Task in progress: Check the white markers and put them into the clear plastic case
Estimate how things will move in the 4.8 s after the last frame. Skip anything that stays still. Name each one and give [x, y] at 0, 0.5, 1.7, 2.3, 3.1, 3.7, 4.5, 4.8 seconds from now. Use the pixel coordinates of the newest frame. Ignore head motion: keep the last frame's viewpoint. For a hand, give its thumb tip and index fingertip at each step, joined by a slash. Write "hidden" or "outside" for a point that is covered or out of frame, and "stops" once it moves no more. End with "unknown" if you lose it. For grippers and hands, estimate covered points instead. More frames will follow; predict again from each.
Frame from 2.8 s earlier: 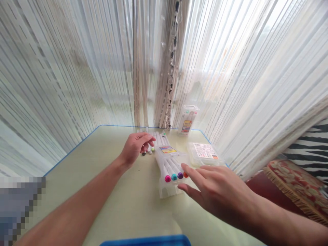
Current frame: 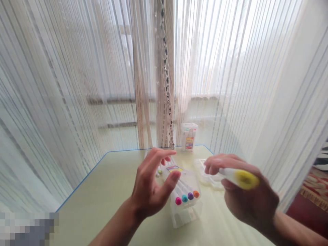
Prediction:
white marker with yellow ends: [231, 174] [182, 162] [180, 156] stops
left hand: [178, 172]/[177, 156] [172, 160]/[171, 159] [167, 155]/[169, 156] [168, 158]/[169, 156] [170, 158]/[170, 159] [171, 159]/[170, 158] [168, 157]/[170, 157] [166, 156]/[169, 158]
right hand: [213, 176]/[205, 162] [193, 167]/[188, 163] [196, 154]/[192, 154] [197, 153]/[192, 153] [195, 158]/[193, 157] [194, 159]/[192, 156] [196, 156]/[193, 156] [199, 155]/[193, 155]

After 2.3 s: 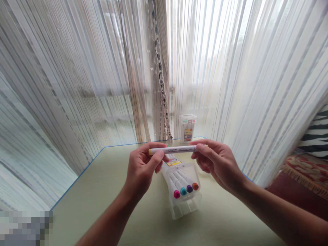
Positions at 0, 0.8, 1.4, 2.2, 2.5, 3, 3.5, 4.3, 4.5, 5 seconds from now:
right hand: [196, 145]/[191, 145] [193, 150]/[192, 149] [193, 150]/[191, 147] [195, 148]/[192, 148] [198, 146]/[192, 147] [193, 149]/[192, 149] [195, 148]/[194, 152] [195, 150]/[191, 145] [195, 150]/[191, 146] [197, 146]/[193, 148]

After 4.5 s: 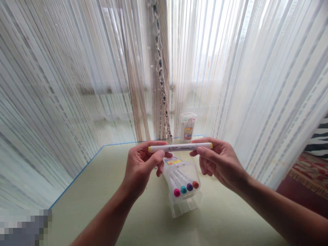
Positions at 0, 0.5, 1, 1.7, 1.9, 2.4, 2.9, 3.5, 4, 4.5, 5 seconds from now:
left hand: [166, 152]/[167, 146] [165, 148]/[167, 149] [166, 149]/[167, 147] [162, 145]/[165, 145] [167, 147]/[166, 145] [166, 150]/[166, 144] [161, 146]/[165, 146] [163, 150]/[166, 145] [160, 146]/[165, 144] [165, 147]/[164, 144] [162, 145]/[165, 145]
right hand: [196, 148]/[192, 144] [198, 145]/[193, 147] [196, 148]/[192, 144] [199, 144]/[194, 142] [198, 144]/[193, 142] [197, 145]/[194, 142] [201, 140]/[194, 141] [196, 147]/[193, 141] [200, 140]/[193, 141] [198, 146]/[193, 140] [203, 139]/[194, 141]

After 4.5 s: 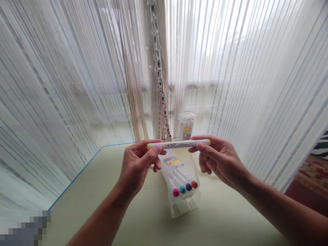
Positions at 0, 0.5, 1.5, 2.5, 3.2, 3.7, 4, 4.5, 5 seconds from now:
left hand: [163, 147]/[163, 143] [161, 145]/[163, 145] [156, 145]/[162, 145] [159, 145]/[158, 141] stops
right hand: [196, 145]/[191, 140] [201, 139]/[192, 141] [203, 140]/[191, 142] [196, 143]/[192, 139] stops

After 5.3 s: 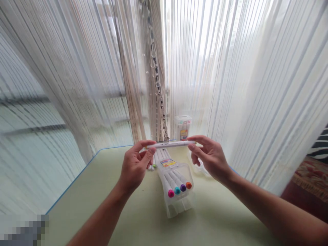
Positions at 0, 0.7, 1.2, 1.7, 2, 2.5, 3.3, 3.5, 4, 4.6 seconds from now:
white marker with yellow ends: [171, 144] [172, 145] [171, 147] [170, 146] [170, 145] [171, 146] [172, 152] [172, 150] [173, 151] [173, 152]
left hand: [157, 148]/[156, 144] [158, 148]/[156, 146] [157, 149]/[156, 149] [148, 145]/[155, 144] [147, 147]/[155, 145] [153, 146]/[156, 145] [164, 155]/[160, 155] [160, 151]/[160, 151] [164, 156]/[161, 154] [166, 157]/[162, 154]
right hand: [188, 145]/[187, 142] [189, 146]/[188, 143] [188, 146]/[188, 146] [192, 142]/[186, 141] [193, 141]/[186, 141] [193, 142]/[186, 141] [185, 150]/[186, 148] [188, 146]/[185, 147] [184, 151]/[186, 149] [182, 155]/[187, 151]

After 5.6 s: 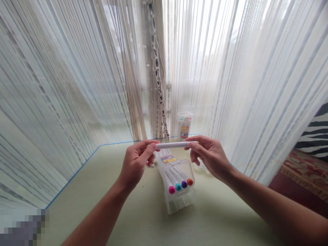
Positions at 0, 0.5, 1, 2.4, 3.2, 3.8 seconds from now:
left hand: [158, 144]/[160, 145] [161, 148]/[162, 147] [165, 153]/[162, 149] [163, 149]/[161, 149] [160, 147]/[160, 145] [160, 147]/[159, 146]

